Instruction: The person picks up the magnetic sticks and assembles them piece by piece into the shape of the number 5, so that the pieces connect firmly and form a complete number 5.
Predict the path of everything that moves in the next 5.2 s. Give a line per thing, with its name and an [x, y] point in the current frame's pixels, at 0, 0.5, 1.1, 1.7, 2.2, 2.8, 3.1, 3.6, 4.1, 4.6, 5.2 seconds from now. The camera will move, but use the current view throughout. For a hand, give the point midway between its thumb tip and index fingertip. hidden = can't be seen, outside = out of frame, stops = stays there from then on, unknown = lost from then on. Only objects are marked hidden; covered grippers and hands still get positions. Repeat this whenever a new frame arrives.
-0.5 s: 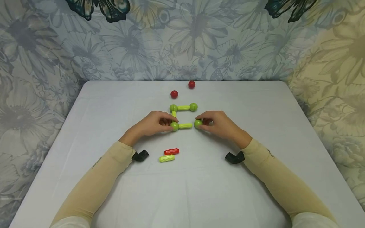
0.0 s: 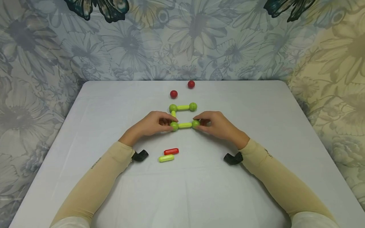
red magnetic stick: [171, 151] [171, 151] [171, 151] [171, 153] [164, 145] [162, 141] [172, 142] [176, 144] [179, 139] [201, 131] [199, 134]
right hand: [200, 125] [200, 122] [178, 147] [177, 154] [180, 145] [172, 143] [181, 146] [182, 143] [185, 140] [207, 133] [205, 136]

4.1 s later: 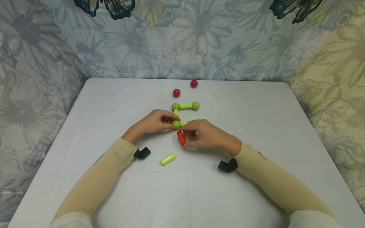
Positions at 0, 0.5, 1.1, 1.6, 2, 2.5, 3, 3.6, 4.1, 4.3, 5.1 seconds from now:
red magnetic stick: [181, 138] [204, 131] [202, 133] stops
left hand: [182, 124] [182, 124] [182, 125] [182, 125] [183, 125] [182, 124] [180, 115] [178, 91] [182, 91] [182, 92] [180, 97]
right hand: [187, 139] [210, 132] [208, 135] [208, 131] [204, 123] stops

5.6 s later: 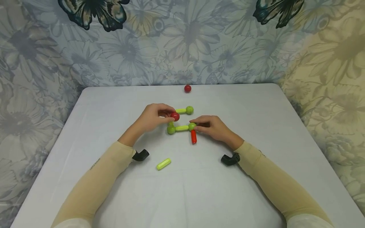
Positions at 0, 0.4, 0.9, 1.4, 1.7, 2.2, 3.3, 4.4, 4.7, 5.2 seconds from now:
red magnetic ball: [175, 117] [183, 127] [187, 136] [190, 140] [191, 143] [192, 149] [195, 147] stops
left hand: [179, 116] [188, 128] [192, 136] [195, 141] [195, 144] [197, 151] [200, 148] [174, 156] [170, 165] [171, 163]
right hand: [197, 126] [197, 126] [197, 126] [197, 126] [197, 126] [197, 126] [198, 126] [204, 128] [201, 144] [200, 148]

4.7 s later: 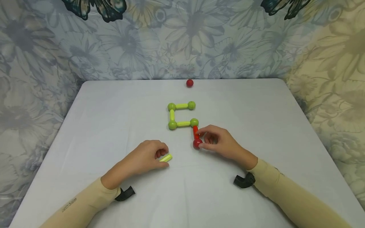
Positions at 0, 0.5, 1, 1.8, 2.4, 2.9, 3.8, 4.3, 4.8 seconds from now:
lime green magnetic stick: [165, 159] [167, 157] [177, 148] [185, 144] stops
left hand: [171, 162] [172, 160] [184, 150] [190, 147] [191, 146] [190, 143] [188, 81] [191, 81] [194, 86]

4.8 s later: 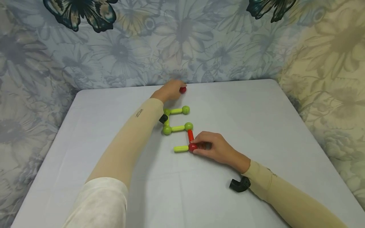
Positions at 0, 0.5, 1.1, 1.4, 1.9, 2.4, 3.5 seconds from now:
red magnetic ball: [182, 89] [181, 94] [166, 110] [162, 128] [161, 139] [163, 147] [166, 150]
left hand: [186, 90] [188, 93] [174, 109] [170, 128] [169, 140] [171, 148] [173, 152]

